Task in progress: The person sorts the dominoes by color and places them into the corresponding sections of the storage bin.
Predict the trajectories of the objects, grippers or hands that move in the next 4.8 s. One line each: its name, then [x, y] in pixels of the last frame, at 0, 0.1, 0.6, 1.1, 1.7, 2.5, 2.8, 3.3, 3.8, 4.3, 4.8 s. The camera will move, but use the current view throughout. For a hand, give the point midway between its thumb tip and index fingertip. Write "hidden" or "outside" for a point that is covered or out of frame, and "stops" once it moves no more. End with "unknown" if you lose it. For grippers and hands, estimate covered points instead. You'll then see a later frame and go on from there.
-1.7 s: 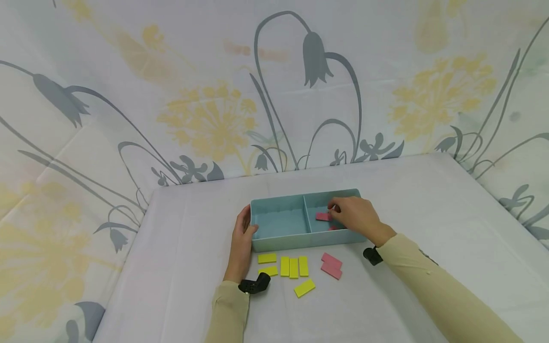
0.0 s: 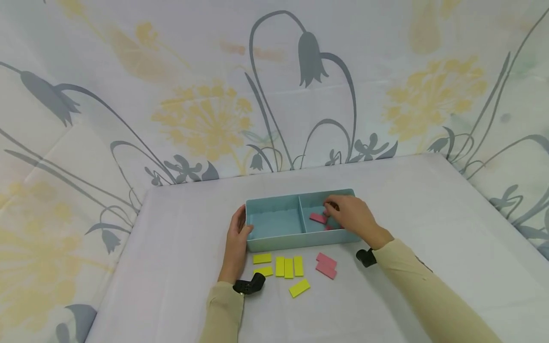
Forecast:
right hand: [326, 207] [327, 205] [332, 213] [335, 239] [336, 249] [333, 264] [328, 269] [330, 269] [331, 268] [333, 265] [334, 258]

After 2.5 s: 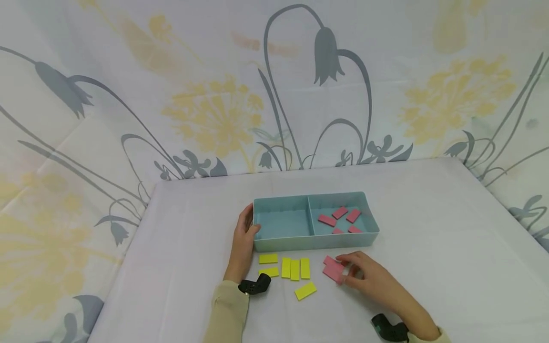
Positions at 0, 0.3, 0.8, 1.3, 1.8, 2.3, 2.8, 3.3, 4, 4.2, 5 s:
pink domino: [334, 264] [334, 264] [334, 267] [336, 267] [335, 268] [337, 266] [339, 265] [347, 255] [360, 243] [363, 241] [360, 230]
right hand: [340, 268] [335, 273] [337, 273] [339, 272] [341, 269] [342, 262] [344, 260] [353, 250] [369, 242] [372, 240] [371, 235]

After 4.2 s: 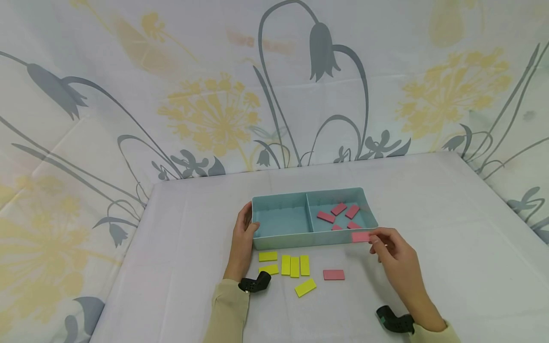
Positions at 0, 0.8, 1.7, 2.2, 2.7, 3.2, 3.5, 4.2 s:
pink domino: [362, 236] [359, 226] [352, 212] [343, 214] [342, 217] [335, 217] stops
right hand: [371, 236] [369, 231] [359, 216] [348, 215] [343, 219] stops

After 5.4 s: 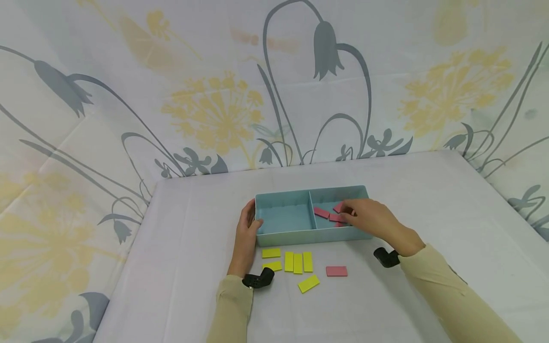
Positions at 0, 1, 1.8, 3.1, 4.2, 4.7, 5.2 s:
right hand: [342, 216] [351, 223] [358, 236] [351, 254] [346, 272] stops

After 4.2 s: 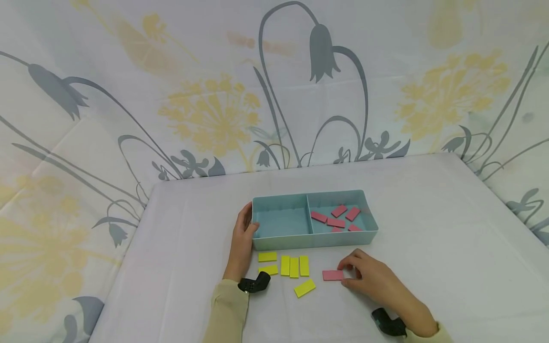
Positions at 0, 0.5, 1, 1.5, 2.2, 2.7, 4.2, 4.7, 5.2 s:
pink domino: [333, 275] [336, 275] [336, 277] [336, 276] [343, 264] [348, 250] [337, 213] [332, 209] [330, 209]
right hand: [342, 276] [344, 273] [343, 274] [343, 274] [345, 257] [353, 245] [341, 207] [335, 203] [333, 204]

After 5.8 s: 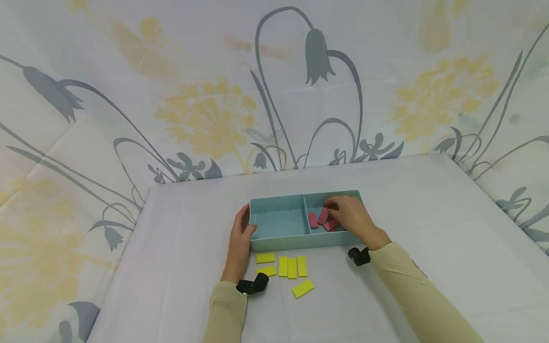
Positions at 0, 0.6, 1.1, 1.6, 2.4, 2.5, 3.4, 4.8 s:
right hand: [328, 208] [325, 212] [324, 212] [324, 206] [345, 203] [349, 204] [372, 210] [365, 213]

